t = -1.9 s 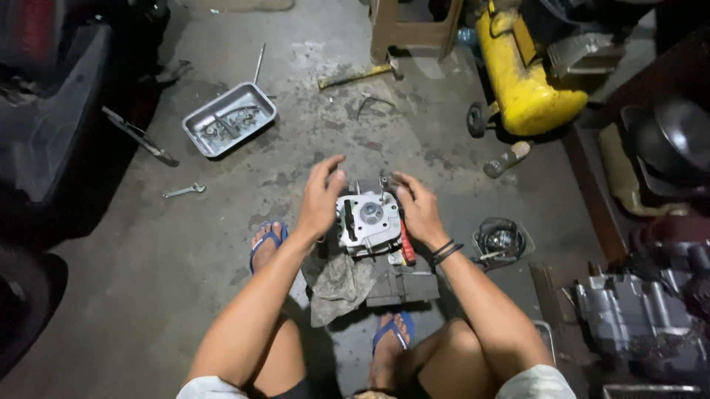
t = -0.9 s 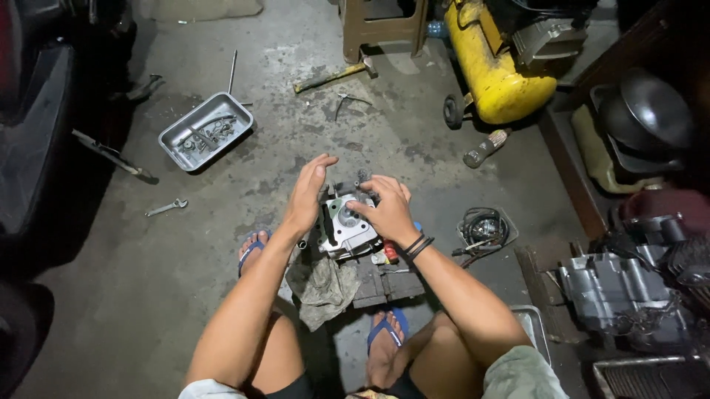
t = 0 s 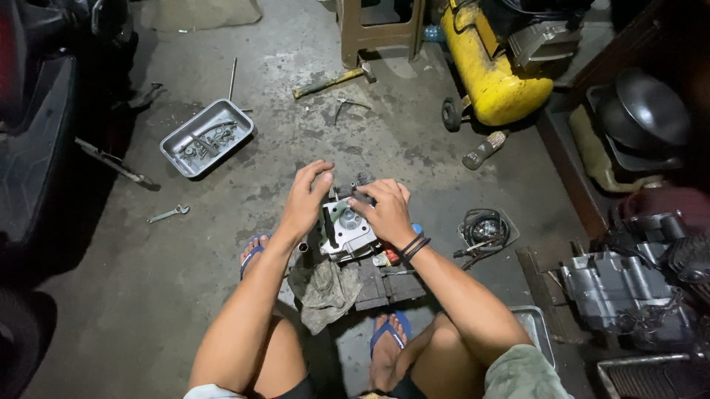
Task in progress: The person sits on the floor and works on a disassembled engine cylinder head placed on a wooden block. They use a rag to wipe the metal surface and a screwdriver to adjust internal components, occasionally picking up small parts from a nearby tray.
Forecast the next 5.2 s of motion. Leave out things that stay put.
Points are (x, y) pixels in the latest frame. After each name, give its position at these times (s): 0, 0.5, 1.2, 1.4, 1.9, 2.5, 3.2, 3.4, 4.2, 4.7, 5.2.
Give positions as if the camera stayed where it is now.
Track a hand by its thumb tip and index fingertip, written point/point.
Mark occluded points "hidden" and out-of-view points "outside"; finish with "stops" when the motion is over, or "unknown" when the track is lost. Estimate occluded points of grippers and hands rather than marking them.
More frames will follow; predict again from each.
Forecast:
left hand: (329, 169)/(332, 161) (325, 177)/(326, 166) (318, 191)/(312, 176) (309, 195)/(302, 178) (309, 202)/(303, 184) (322, 206)/(315, 189) (322, 211)/(320, 193) (318, 207)/(320, 193) (315, 205)/(322, 194) (321, 209)/(324, 196) (327, 213)/(325, 195)
right hand: (351, 203)/(357, 194) (356, 202)/(361, 198) (358, 200)/(367, 190) (362, 197)/(363, 192) (360, 195)/(363, 188) (352, 203)/(363, 193) (372, 190)/(365, 170) (370, 197)/(363, 181) (358, 196)/(362, 192) (378, 187)/(373, 177) (359, 205)/(362, 194)

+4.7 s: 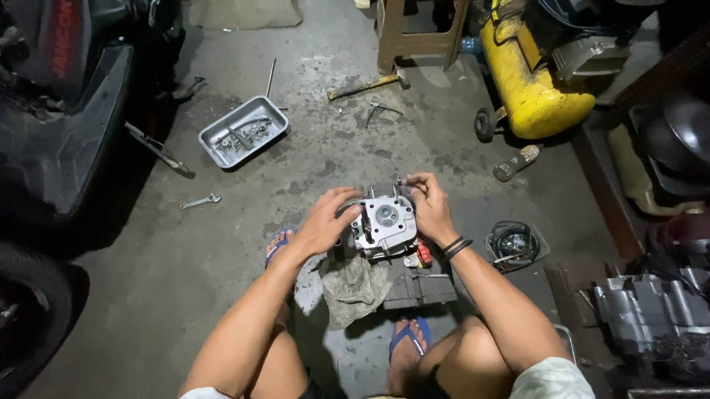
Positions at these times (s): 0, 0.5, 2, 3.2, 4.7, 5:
left hand: (360, 205)/(362, 194) (365, 209)/(362, 193) (365, 211)/(361, 192) (369, 216)/(363, 195) (369, 221)/(362, 196) (370, 222)/(364, 198)
right hand: (414, 189)/(409, 179) (394, 205)/(397, 195) (389, 201)/(397, 187) (398, 204)/(395, 181) (387, 202)/(400, 195) (390, 200)/(398, 196)

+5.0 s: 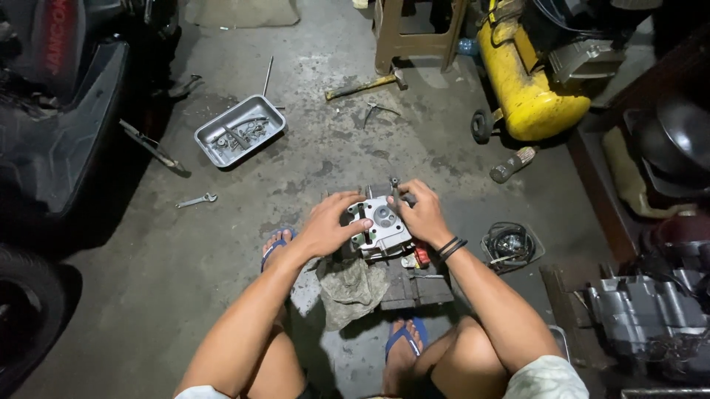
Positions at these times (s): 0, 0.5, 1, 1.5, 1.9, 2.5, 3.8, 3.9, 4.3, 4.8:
right hand: (391, 200)/(399, 196) (403, 197)/(397, 185) (395, 195)/(396, 200) (395, 200)/(403, 198) (407, 202)/(400, 183) (394, 200)/(403, 192) (395, 198)/(399, 190) (398, 194)/(398, 192) (399, 197)/(404, 188) (405, 195)/(403, 182)

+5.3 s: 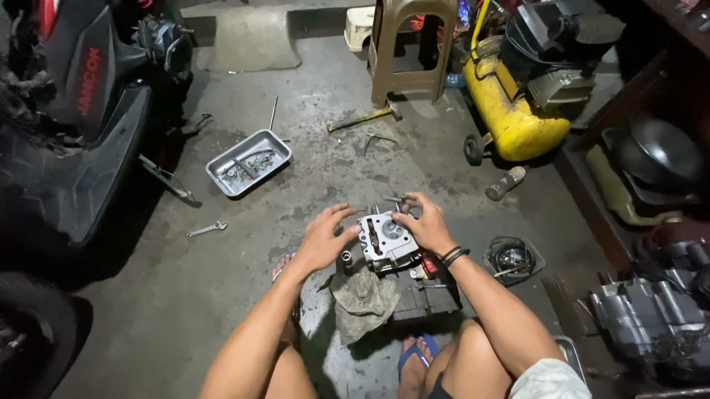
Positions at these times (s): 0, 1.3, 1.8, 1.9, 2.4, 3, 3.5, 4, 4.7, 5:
left hand: (360, 225)/(355, 212) (363, 237)/(357, 211) (365, 241)/(358, 213) stops
right hand: (397, 216)/(404, 199) (400, 215)/(406, 198) (397, 219)/(402, 194) (398, 216)/(403, 200) (399, 215)/(404, 196) (411, 212)/(405, 195) (398, 220)/(408, 204) (401, 214)/(406, 209) (401, 212)/(403, 208) (401, 219)/(405, 199)

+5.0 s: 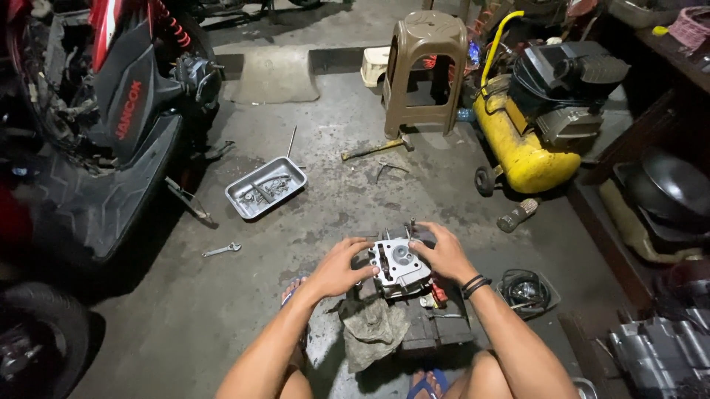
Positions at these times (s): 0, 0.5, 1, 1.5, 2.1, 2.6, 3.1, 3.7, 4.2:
left hand: (376, 270)/(373, 246) (380, 273)/(373, 250) (374, 272)/(364, 252) (380, 258)/(371, 243) (378, 255)/(373, 239) (375, 250)/(370, 236) (376, 252)/(375, 237) stops

